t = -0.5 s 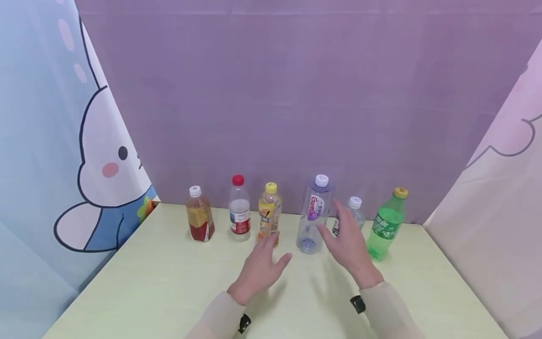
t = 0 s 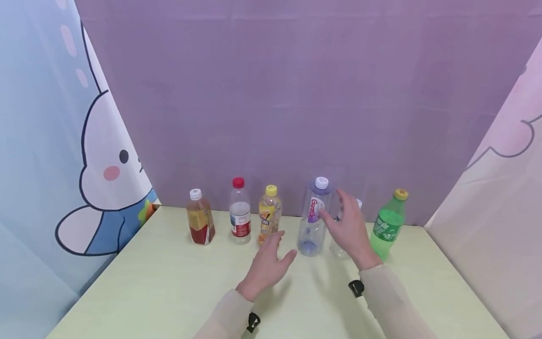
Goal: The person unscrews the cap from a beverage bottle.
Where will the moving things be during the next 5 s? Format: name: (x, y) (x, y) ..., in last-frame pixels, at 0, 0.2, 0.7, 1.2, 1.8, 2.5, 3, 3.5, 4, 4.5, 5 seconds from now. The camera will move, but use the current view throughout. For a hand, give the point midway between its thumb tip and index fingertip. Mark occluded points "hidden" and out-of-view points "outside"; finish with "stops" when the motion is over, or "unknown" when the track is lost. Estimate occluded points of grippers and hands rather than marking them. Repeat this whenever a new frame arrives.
tall clear Ganten water bottle: (314, 219) (314, 219) (314, 219) (315, 220) (313, 225) (312, 229) (311, 233) (306, 236) (298, 241) (290, 240) (288, 242)
white Ganten bottle cap with logo: (322, 183) (322, 183) (322, 183) (322, 183) (325, 187) (339, 194) (342, 202) (338, 208) (333, 216) (326, 216) (324, 218)
left hand: (288, 241) (289, 241) (290, 242) (292, 242) (297, 241) (299, 242) (294, 245) (286, 247) (278, 251) (267, 251) (266, 253)
right hand: (327, 200) (326, 195) (322, 190) (319, 191) (320, 196) (330, 202) (334, 208) (329, 215) (320, 225) (315, 230) (327, 228)

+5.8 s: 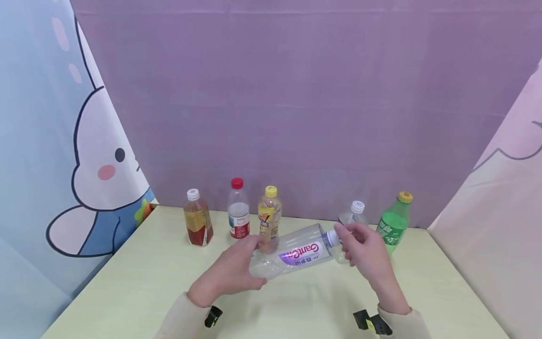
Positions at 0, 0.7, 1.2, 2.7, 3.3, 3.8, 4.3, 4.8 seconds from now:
right hand: (335, 230) (330, 239) (329, 243) (330, 236) stops

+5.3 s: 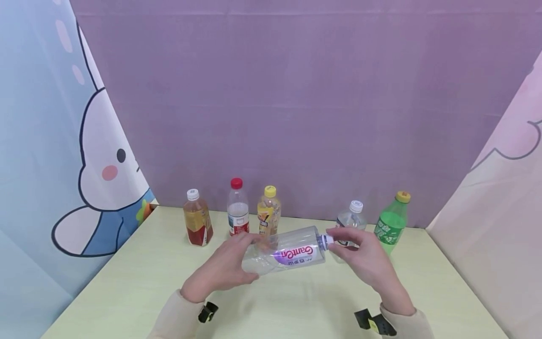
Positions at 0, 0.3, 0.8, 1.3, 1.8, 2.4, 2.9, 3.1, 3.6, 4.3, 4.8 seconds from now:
tall clear Ganten water bottle: (284, 251) (285, 251) (285, 251) (284, 252) (285, 252) (288, 252) (290, 245) (290, 240) (294, 231) (300, 225) (309, 228)
white Ganten bottle cap with logo: (328, 242) (328, 242) (329, 240) (328, 242) (330, 243) (334, 238) (340, 239) (341, 240) (334, 261) (322, 290) (310, 303)
right hand: (326, 239) (328, 239) (327, 239) (327, 241) (327, 240) (332, 237) (337, 240) (336, 241) (332, 262) (319, 293) (307, 308)

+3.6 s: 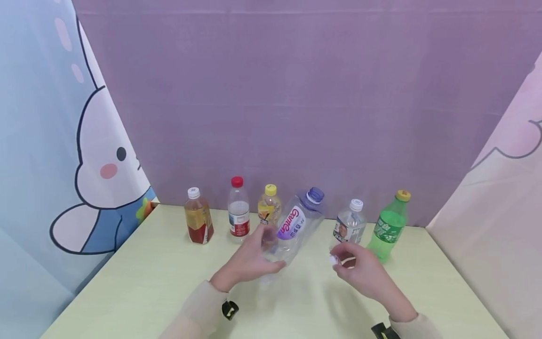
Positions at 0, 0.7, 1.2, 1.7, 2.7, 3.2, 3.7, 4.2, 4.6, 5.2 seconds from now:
tall clear Ganten water bottle: (294, 230) (300, 224) (309, 227) (309, 224) (308, 223) (307, 222) (308, 219) (308, 217) stops
white Ganten bottle cap with logo: (334, 260) (322, 288) (310, 301) (304, 323) (302, 332) stops
left hand: (280, 246) (293, 236) (302, 238) (303, 234) (304, 234) (303, 231) stops
right hand: (332, 261) (319, 291) (307, 306) (300, 328) (299, 336) (322, 285) (348, 225) (357, 210) (350, 212) (349, 214)

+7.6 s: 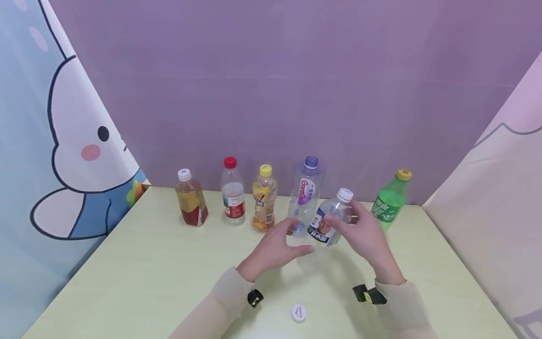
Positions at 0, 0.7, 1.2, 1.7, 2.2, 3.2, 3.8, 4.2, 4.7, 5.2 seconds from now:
small clear water bottle with portrait label: (328, 223) (314, 228) (308, 230) (305, 228) (304, 228) (297, 230) (298, 234) stops
small white bottle cap: (345, 195) (334, 198) (328, 200) (325, 200) (325, 200) (324, 212) (326, 221) stops
left hand: (305, 234) (305, 233) (307, 235) (306, 235) (304, 236) (294, 240) (292, 240) (290, 241) (289, 242) (290, 246)
right hand: (332, 208) (320, 213) (314, 216) (313, 216) (313, 217) (326, 213) (325, 218) (325, 221) stops

